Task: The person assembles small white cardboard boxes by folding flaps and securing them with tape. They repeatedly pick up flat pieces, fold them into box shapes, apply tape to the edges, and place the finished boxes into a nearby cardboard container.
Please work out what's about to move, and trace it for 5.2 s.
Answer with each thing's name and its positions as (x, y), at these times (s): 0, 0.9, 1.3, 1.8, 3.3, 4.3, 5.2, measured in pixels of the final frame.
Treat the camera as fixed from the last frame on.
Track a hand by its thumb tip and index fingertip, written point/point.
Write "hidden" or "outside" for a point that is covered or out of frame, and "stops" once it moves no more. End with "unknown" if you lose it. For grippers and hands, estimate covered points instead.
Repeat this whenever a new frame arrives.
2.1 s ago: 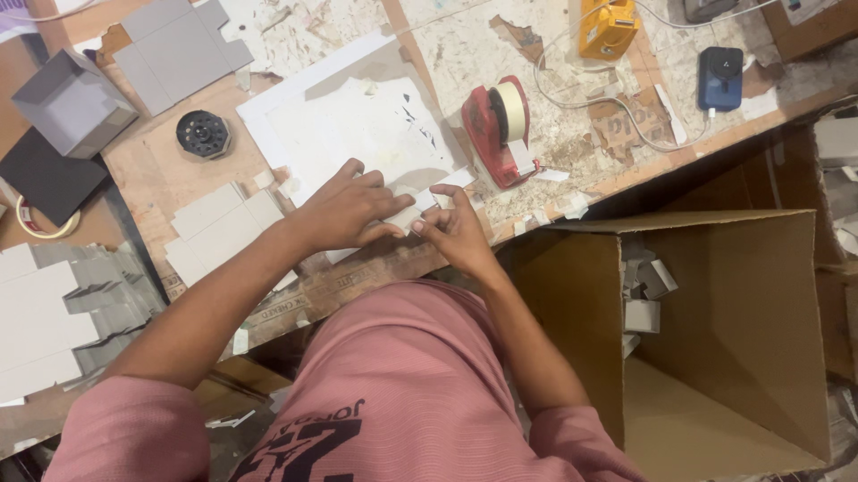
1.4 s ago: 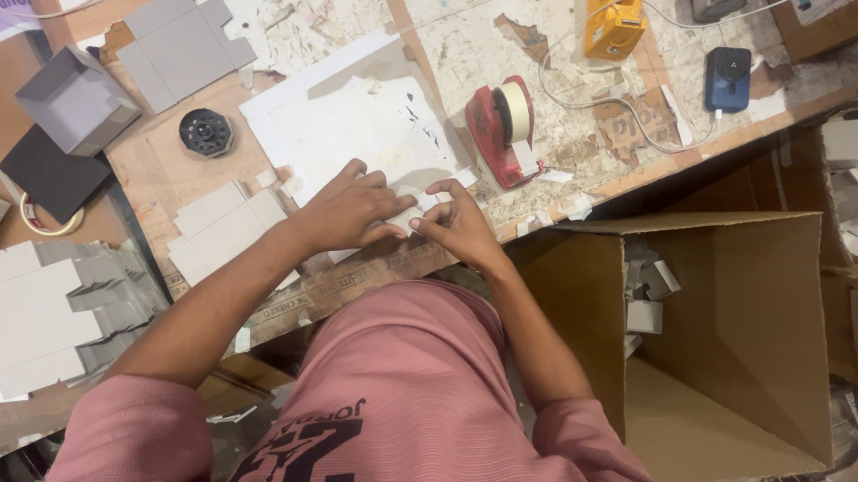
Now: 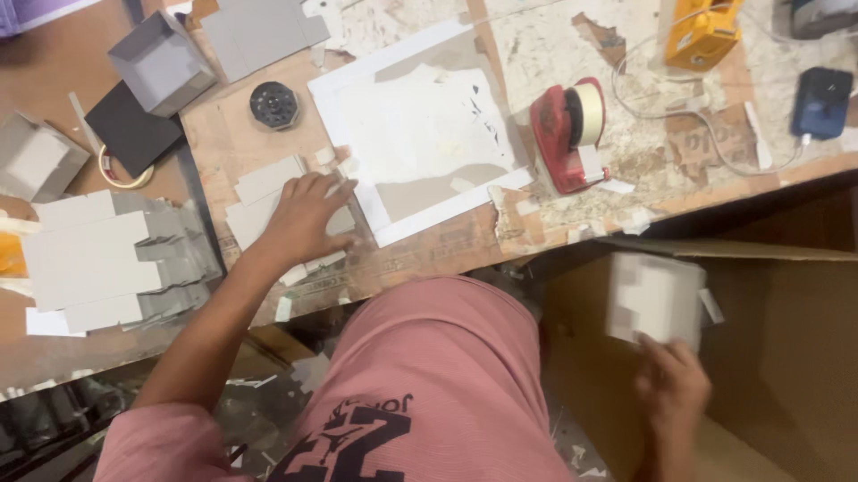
white cardboard box blank: (279, 214) (268, 205) (277, 229) (333, 206) (398, 169) (409, 165) (410, 165)
left hand: (352, 242)/(352, 180) (316, 236)/(279, 137) (285, 305)/(171, 205) (299, 200)/(289, 171) (405, 182)/(421, 154) stops
right hand: (648, 354)/(641, 333) (468, 236)/(478, 202) (386, 185)/(359, 165) (387, 212)/(403, 151) (441, 186)/(449, 147) (601, 211)/(597, 206) (595, 191)/(638, 172)

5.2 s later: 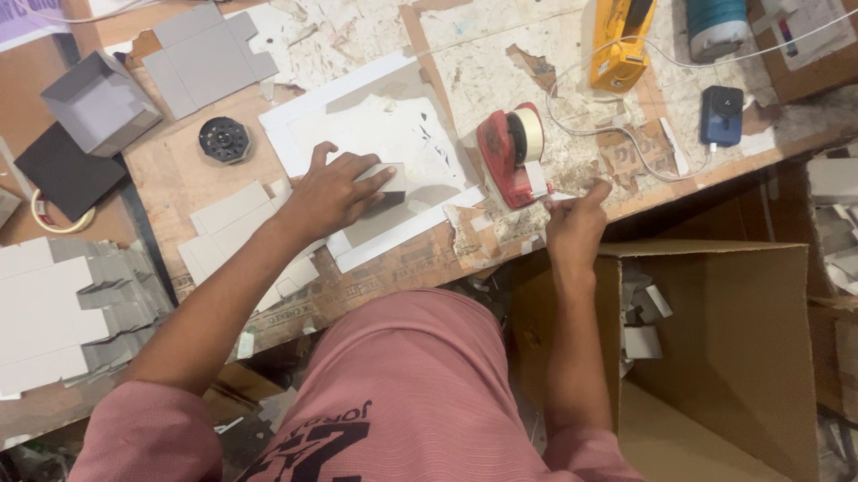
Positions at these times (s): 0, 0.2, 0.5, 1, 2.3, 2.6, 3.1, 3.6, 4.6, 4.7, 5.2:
white cardboard box blank: (381, 183) (380, 183) (373, 185) (375, 186) (382, 188) (360, 177) (386, 196) (381, 194) stops
left hand: (379, 201)/(391, 174) (379, 201)/(391, 174) (378, 201)/(388, 174) (377, 203)/(383, 176) (374, 204)/(381, 157) (385, 175)/(357, 145) (381, 206)/(392, 180) (385, 215)/(392, 177) (391, 210)/(393, 175) stops
right hand: (552, 201)/(587, 181) (556, 198)/(589, 182) (563, 241)/(604, 220) (438, 194)/(461, 140) (402, 183)/(419, 148) (387, 266)/(408, 192) (409, 209)/(426, 175) (396, 190)/(409, 152) (409, 175)/(416, 155) (424, 171)/(422, 161) (404, 190)/(420, 147)

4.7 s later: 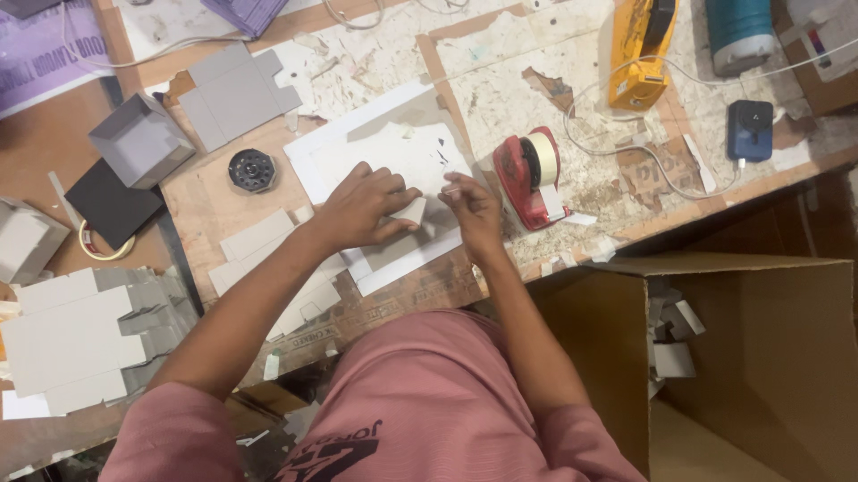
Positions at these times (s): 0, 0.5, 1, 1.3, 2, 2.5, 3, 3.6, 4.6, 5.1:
white cardboard box blank: (406, 213) (404, 212) (407, 211) (416, 218) (421, 217) (422, 214) stops
strip of white tape: hidden hidden hidden hidden hidden hidden hidden (559, 203) (553, 197) (580, 261)
left hand: (416, 230)/(418, 195) (412, 230)/(415, 196) (414, 230)/(418, 190) (415, 240)/(416, 214) (421, 236)/(424, 189) stops
right hand: (447, 191)/(445, 182) (427, 211)/(443, 169) (415, 210)/(412, 196) (443, 206)/(445, 197) (434, 230)/(434, 202) (429, 229)/(432, 197) (559, 180)/(570, 177) (562, 218)/(560, 220) (558, 212)/(587, 194) (579, 256)/(615, 239)

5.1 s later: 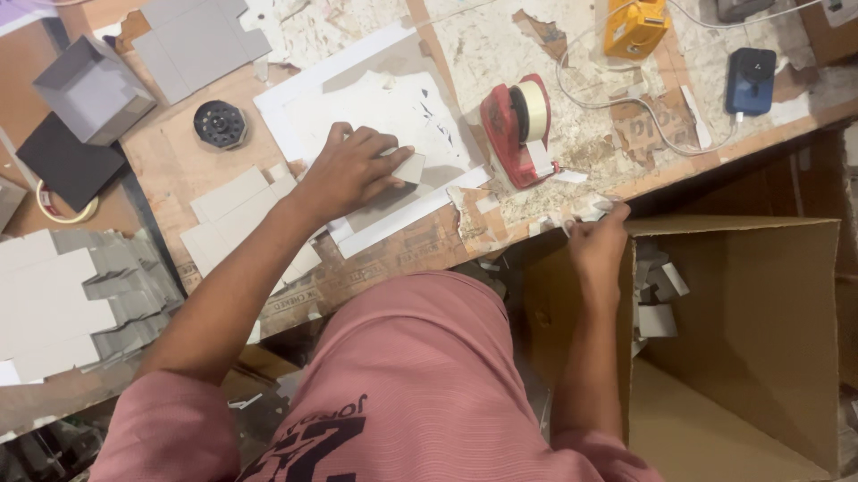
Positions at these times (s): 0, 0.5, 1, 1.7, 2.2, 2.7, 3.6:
white cardboard box blank: (404, 170) (407, 170) (404, 172) (398, 165) (420, 198) stops
strip of white tape: (572, 225) (432, 175) (416, 167) hidden hidden hidden hidden
left hand: (400, 187)/(409, 154) (404, 188)/(411, 152) (401, 189)/(408, 153) (408, 177)/(403, 131) (424, 185)/(424, 148) (428, 214)/(435, 182) (423, 198)/(438, 182)
right hand: (572, 220)/(610, 202) (438, 172)/(478, 111) (418, 168)/(453, 108) (423, 187)/(464, 138) (424, 219)/(442, 158) (448, 198)/(454, 165) (429, 204)/(443, 187)

